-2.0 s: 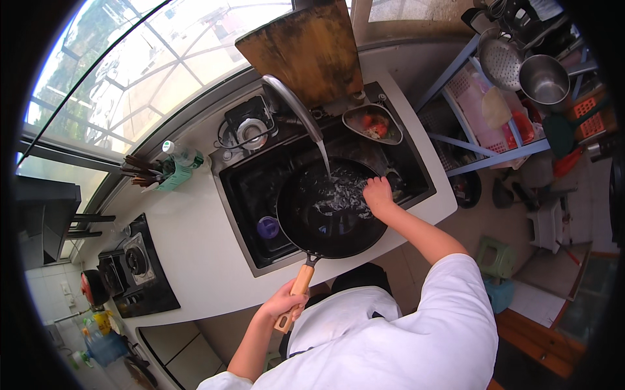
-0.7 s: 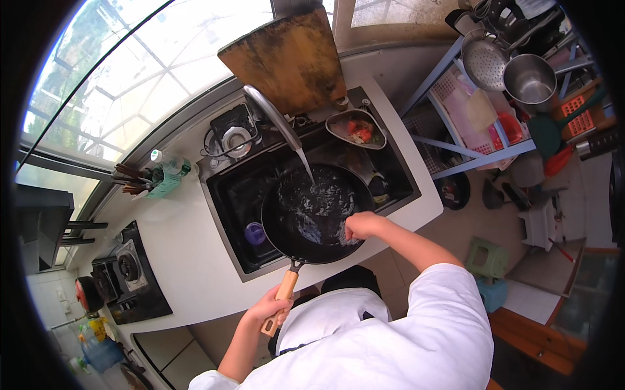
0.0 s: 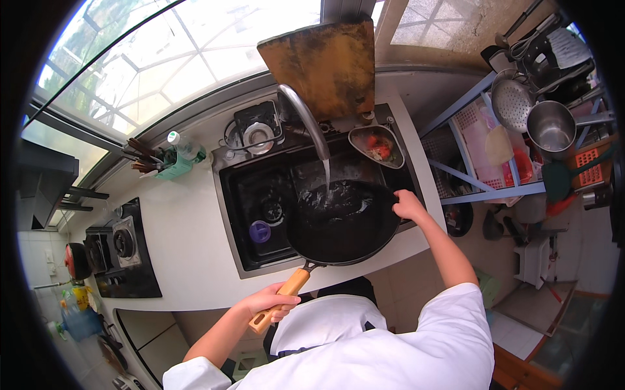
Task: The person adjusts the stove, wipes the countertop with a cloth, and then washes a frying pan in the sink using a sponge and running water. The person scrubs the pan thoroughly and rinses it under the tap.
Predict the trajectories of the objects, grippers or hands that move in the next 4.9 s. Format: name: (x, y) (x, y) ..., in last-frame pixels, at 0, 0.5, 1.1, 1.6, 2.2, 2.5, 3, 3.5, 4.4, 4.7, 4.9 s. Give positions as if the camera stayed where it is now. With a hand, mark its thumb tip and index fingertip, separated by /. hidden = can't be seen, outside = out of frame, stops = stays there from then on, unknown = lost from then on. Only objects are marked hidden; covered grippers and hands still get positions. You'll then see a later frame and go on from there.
black wok with wooden handle: (342, 223) (393, 198) (355, 222) (320, 217) (304, 219) (309, 215) (314, 214) stops
steel wool scrubber: hidden hidden hidden hidden (385, 195) (389, 188) (316, 179) (315, 169) (338, 199) (298, 244) (277, 195)
left hand: (299, 298)/(297, 295) (337, 309)/(333, 308) (293, 311)/(295, 296) (268, 303)/(267, 291) (258, 300)/(259, 288) (265, 297)/(266, 285) (275, 299)/(277, 287) stops
right hand: (396, 206)/(394, 199) (392, 138)/(393, 136) (407, 227)/(415, 209) (370, 218)/(377, 202) (382, 197)/(383, 189) (384, 192)/(394, 187) (308, 184)/(323, 176) (316, 171)/(321, 170) (342, 196)/(342, 195) (303, 236)/(301, 235) (282, 189)/(280, 189)

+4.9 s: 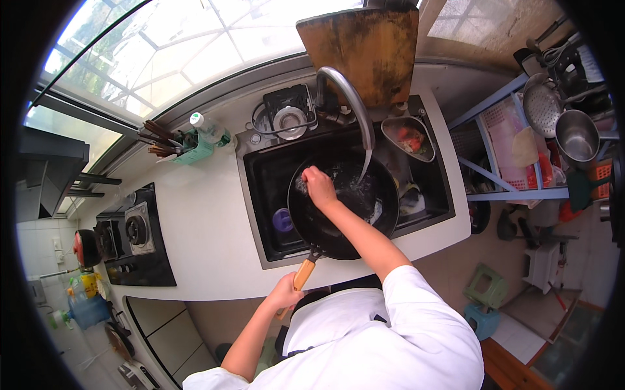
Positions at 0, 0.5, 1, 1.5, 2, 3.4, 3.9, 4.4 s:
black wok with wooden handle: (344, 205) (343, 203) (341, 205) (342, 203) (342, 202) (398, 208) (443, 211) (461, 217)
steel wool scrubber: (303, 184) (356, 238) (356, 160) (296, 209) (373, 208) hidden hidden hidden
left hand: (303, 295)/(303, 283) (304, 294)/(304, 283) (302, 295)/(302, 282) (300, 295)/(301, 283) (302, 295)/(303, 282) (339, 306)/(340, 290) (368, 316)/(367, 305) (410, 309)/(408, 301)
right hand: (309, 178)/(306, 178) (366, 238)/(362, 236) (354, 162)/(354, 161) (305, 222)/(300, 220) (370, 216)/(372, 214) (446, 184)/(446, 192) (456, 156)/(457, 159) (484, 243)/(485, 241)

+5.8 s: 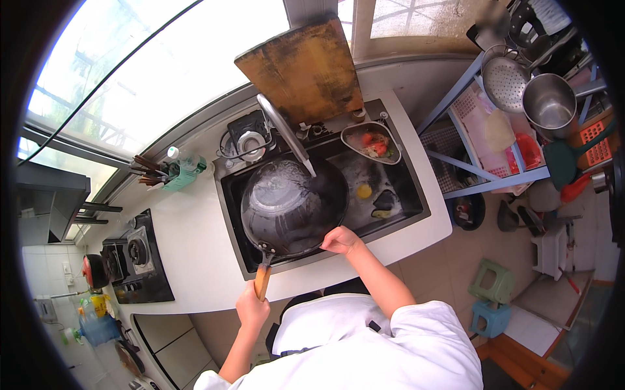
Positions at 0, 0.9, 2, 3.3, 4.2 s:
black wok with wooden handle: (293, 205) (333, 194) (350, 189) (353, 190) (355, 189)
left hand: (261, 297)/(257, 285) (253, 242)/(258, 234) (307, 213)/(331, 194) (314, 209)/(322, 191) (316, 195)/(316, 194)
right hand: (325, 242)/(325, 241) (351, 224)/(343, 208) (353, 222)/(351, 209) (351, 220)/(353, 213) (351, 214)/(354, 212)

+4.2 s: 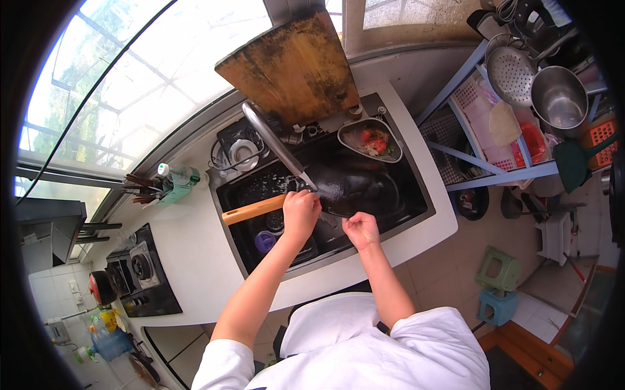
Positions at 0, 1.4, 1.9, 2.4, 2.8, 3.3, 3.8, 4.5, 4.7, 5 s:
steel wool scrubber: hidden hidden hidden (350, 207) (329, 209) (336, 210) (344, 202) (337, 208) (352, 198) (362, 195)
left hand: (315, 202)/(315, 200) (282, 247)/(283, 239) (282, 252)/(279, 245) (284, 249)/(284, 242) (294, 254)/(293, 247) (297, 257)/(295, 250) (301, 258)/(299, 251) stops
right hand: (352, 218)/(356, 216) (378, 173)/(379, 165) (376, 183)/(375, 175) (357, 214)/(358, 201) (340, 213)/(341, 205) (345, 215)/(349, 209) (347, 210)/(352, 203) (342, 218)/(344, 205) (359, 206)/(361, 194) (361, 206)/(371, 186)

